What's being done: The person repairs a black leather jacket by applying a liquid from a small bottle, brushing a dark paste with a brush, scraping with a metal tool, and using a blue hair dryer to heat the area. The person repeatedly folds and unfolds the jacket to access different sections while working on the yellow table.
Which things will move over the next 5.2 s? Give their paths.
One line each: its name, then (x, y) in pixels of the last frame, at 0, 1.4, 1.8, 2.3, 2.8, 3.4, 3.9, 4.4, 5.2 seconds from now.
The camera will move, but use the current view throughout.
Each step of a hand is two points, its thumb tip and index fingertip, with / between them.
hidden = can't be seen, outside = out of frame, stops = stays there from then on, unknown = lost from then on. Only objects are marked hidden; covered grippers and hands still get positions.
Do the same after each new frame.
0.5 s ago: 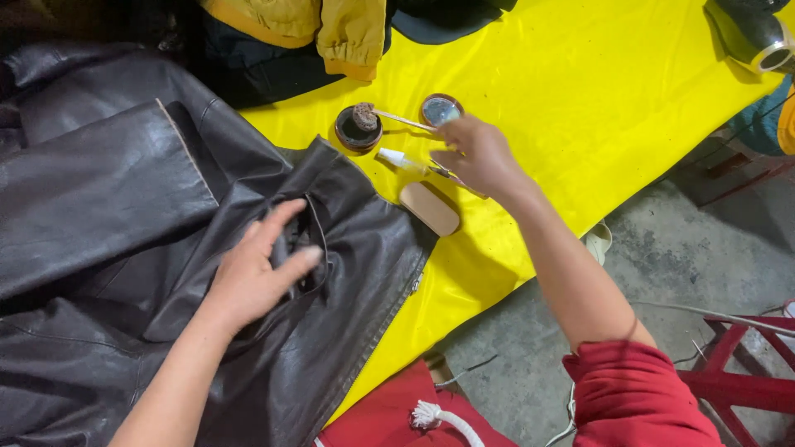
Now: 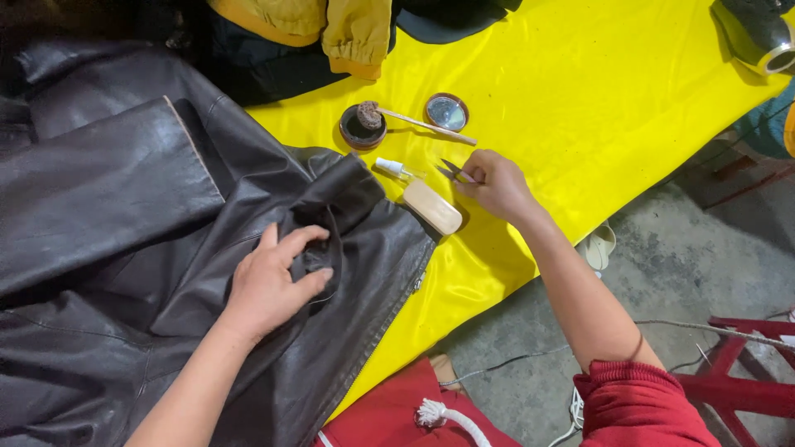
wooden block brush: (432, 207) (432, 207) (432, 207) (428, 201) (344, 279) (345, 294) (335, 197) (425, 173) (423, 184)
pink metal thread snips: (463, 176) hidden (457, 174) (479, 177) (479, 177) (479, 177) (479, 177) (479, 177) (377, 202)
left hand: (325, 279)/(326, 235) (311, 266)/(308, 247) (354, 281)/(355, 261) (345, 282)/(358, 230) (313, 278)/(317, 195) (314, 288)/(311, 196) (314, 287)/(325, 254) (328, 231)/(273, 163) (283, 200)/(275, 195)
right hand: (457, 188)/(465, 176) (438, 158)/(425, 153) (450, 183)/(451, 159) (432, 211)/(429, 182) (352, 298)/(330, 276) (358, 313)/(332, 291) (324, 222)/(335, 190) (400, 189)/(424, 155) (444, 181)/(435, 153)

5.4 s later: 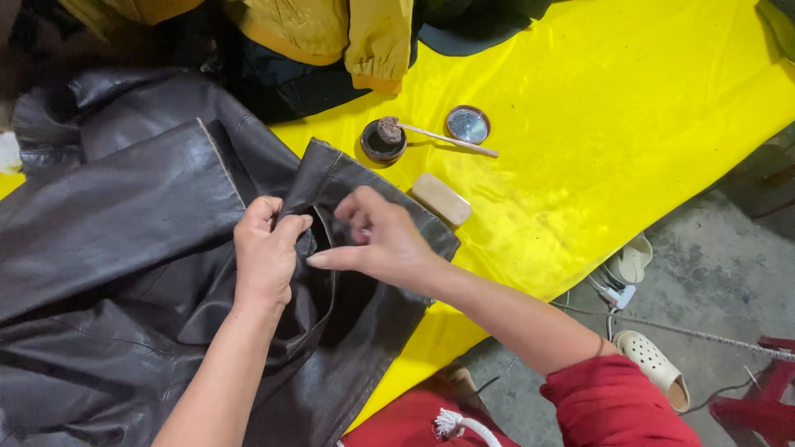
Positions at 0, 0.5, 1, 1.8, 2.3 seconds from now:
black leather jacket: (230, 263) (187, 270) (186, 252) stops
pink metal thread snips: (364, 232) (313, 193) hidden hidden (317, 216)
left hand: (301, 218)/(293, 212) (276, 239)/(278, 168) (273, 229)/(261, 207) (282, 232)/(268, 212) (263, 214)/(235, 178)
right hand: (317, 260)/(341, 217) (289, 221)/(289, 208) (292, 231)/(284, 210) (296, 214)/(279, 198) (293, 249)/(296, 221)

